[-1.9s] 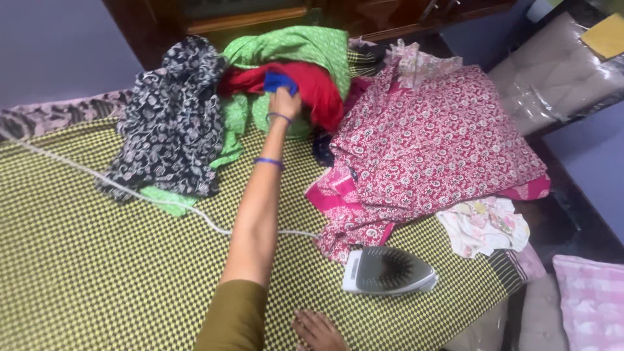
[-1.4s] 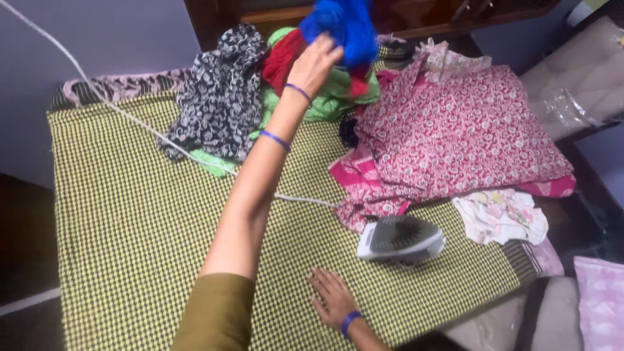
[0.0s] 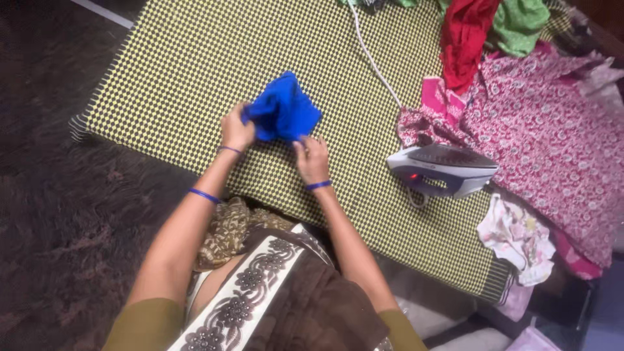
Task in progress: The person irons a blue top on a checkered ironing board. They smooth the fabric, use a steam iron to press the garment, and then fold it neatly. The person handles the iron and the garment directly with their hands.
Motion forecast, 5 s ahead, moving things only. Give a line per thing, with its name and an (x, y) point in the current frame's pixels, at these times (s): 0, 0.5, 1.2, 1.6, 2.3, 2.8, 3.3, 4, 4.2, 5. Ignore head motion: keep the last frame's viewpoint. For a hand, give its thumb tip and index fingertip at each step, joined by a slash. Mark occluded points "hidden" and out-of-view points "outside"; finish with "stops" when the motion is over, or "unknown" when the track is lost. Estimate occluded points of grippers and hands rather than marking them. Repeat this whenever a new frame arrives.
blue top: (284, 109) (286, 95) (273, 122) (277, 146) (330, 123) (338, 5) (294, 126) (293, 139) (294, 140) (306, 141)
left hand: (247, 114)/(247, 95) (299, 122)/(284, 109) (205, 97)/(230, 95) (226, 102)/(237, 102) (311, 155)/(306, 141) outside (217, 147)/(226, 135) (217, 154)/(218, 145) (226, 156)/(224, 144) (301, 151)/(302, 149)
right hand: (296, 140)/(302, 132) (309, 144)/(309, 145) (388, 173)/(381, 172) (309, 161)/(324, 153) (370, 96)/(368, 84) (454, 32)/(452, 25) (350, 172)/(345, 164) (348, 200)/(343, 189) (375, 211)/(380, 201) (416, 224)/(435, 233)

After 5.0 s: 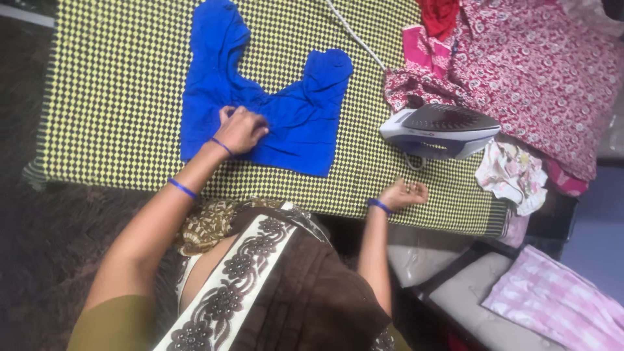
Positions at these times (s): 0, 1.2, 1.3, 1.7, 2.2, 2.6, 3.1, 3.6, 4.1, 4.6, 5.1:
blue top: (268, 119) (258, 119) (257, 119) (259, 120) (259, 120) (260, 122) (261, 130) (261, 136) (258, 125) (261, 119) (262, 118)
left hand: (265, 132)/(266, 128) (245, 138)/(246, 130) (242, 133)/(243, 130) (247, 137)/(243, 126) (258, 147)/(257, 120) (250, 97)/(252, 75) (260, 103)/(256, 94) (249, 107)/(249, 98) (253, 154)/(259, 150) (257, 147)/(256, 135) (257, 136)/(255, 133)
right hand: (401, 179)/(421, 185) (276, 141)/(278, 137) (278, 139)/(281, 139) (283, 129)/(278, 123) (317, 148)/(321, 138) (272, 112)/(274, 99) (285, 114)/(283, 109) (278, 119)/(282, 111) (288, 136)/(283, 134) (267, 144)/(266, 135) (271, 134)/(272, 130)

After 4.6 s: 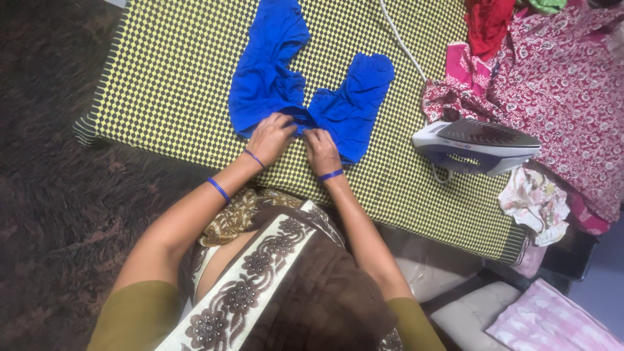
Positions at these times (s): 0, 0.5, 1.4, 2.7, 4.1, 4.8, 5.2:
blue top: (302, 113) (303, 112) (308, 104) (295, 130) (282, 140) (270, 122) (274, 122)
left hand: (293, 139)/(295, 127) (296, 129)/(295, 125) (285, 153)/(287, 142) (222, 138)/(228, 121) (291, 33)/(281, 7) (246, 13)/(258, 11) (239, 40)/outside
right hand: (303, 138)/(305, 129) (309, 129)/(309, 126) (315, 152)/(317, 152) (354, 182)/(355, 170) (292, 69)/(286, 77) (300, 54)/(306, 42) (284, 76)/(317, 48)

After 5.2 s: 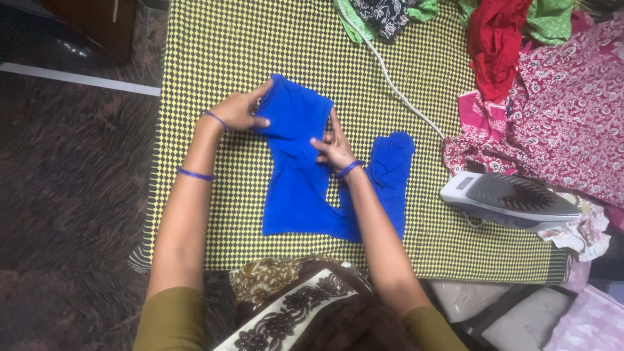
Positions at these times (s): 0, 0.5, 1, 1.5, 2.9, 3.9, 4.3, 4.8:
blue top: (312, 190) (314, 185) (311, 185) (313, 187) (332, 185) (321, 184) (316, 171) (306, 168)
purple and white steam iron: (510, 202) (510, 202) (510, 202) (510, 202) (510, 202) (494, 194) (415, 144) (305, 121)
left hand: (269, 125)/(274, 80) (274, 103)/(266, 69) (276, 108)/(269, 105) (268, 97)/(269, 88) (276, 87)/(262, 76) (273, 103)/(256, 105) (270, 103)/(260, 108) (253, 87)/(254, 85)
right hand: (313, 143)/(338, 108) (321, 123)/(334, 97) (312, 110)/(322, 103) (314, 122)/(338, 94) (480, 230)/(520, 246) (504, 198)/(517, 189) (444, 144)/(455, 118) (315, 104)/(338, 104)

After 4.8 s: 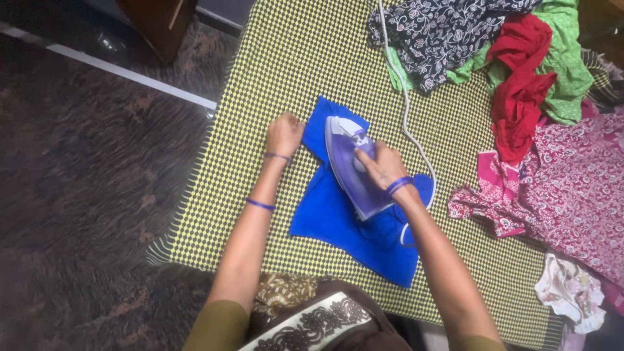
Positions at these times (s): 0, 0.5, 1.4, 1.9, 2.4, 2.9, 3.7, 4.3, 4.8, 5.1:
blue top: (333, 207) (337, 207) (340, 205) (341, 202) (339, 201) (342, 198) (358, 204) (364, 206) stops
purple and white steam iron: (355, 166) (359, 171) (366, 170) (344, 142) (346, 146) (338, 105) (337, 134) (345, 119) (321, 157) (332, 127)
left hand: (299, 124)/(300, 123) (314, 107)/(327, 108) (312, 98)/(317, 97) (313, 134)/(306, 136) (300, 135)/(298, 135) (302, 122)/(300, 120) (357, 119)/(339, 109) (362, 110)/(348, 89) (336, 155)/(322, 129) (350, 122)/(337, 99)
right hand: (358, 151)/(376, 155) (365, 156)/(381, 161) (368, 158)/(386, 162) (346, 132)/(365, 131) (346, 134)/(366, 135) (339, 81)/(352, 93) (367, 131)/(372, 136) (374, 131)/(373, 130) (364, 162)/(388, 127) (363, 166)/(384, 129)

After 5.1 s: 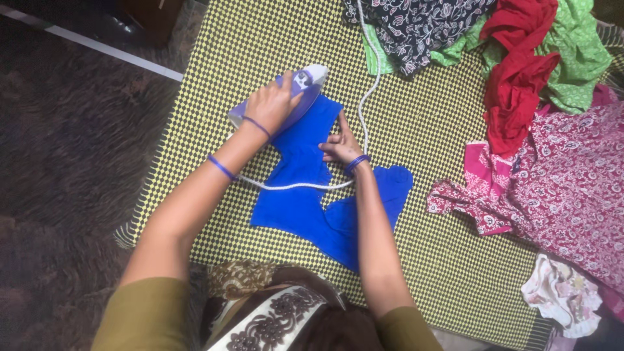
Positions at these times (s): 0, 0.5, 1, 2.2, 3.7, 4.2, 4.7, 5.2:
blue top: (310, 190) (305, 192) (306, 192) (301, 192) (308, 190) (307, 194) (321, 196) (341, 204)
purple and white steam iron: (281, 101) (268, 128) (282, 96) (235, 136) (273, 122) (287, 97) (273, 156) (315, 192)
left hand: (301, 97)/(287, 72) (284, 131)/(273, 102) (305, 89)/(287, 66) (241, 121)/(221, 103) (289, 121)/(280, 95) (311, 89)/(298, 65) (282, 143)/(265, 130) (317, 184)/(297, 162)
right hand: (321, 148)/(347, 111) (324, 146)/(347, 109) (322, 146)/(346, 111) (321, 147)/(344, 111) (321, 145)/(350, 111) (324, 142)/(349, 113) (359, 184)/(365, 180) (407, 189)/(416, 182)

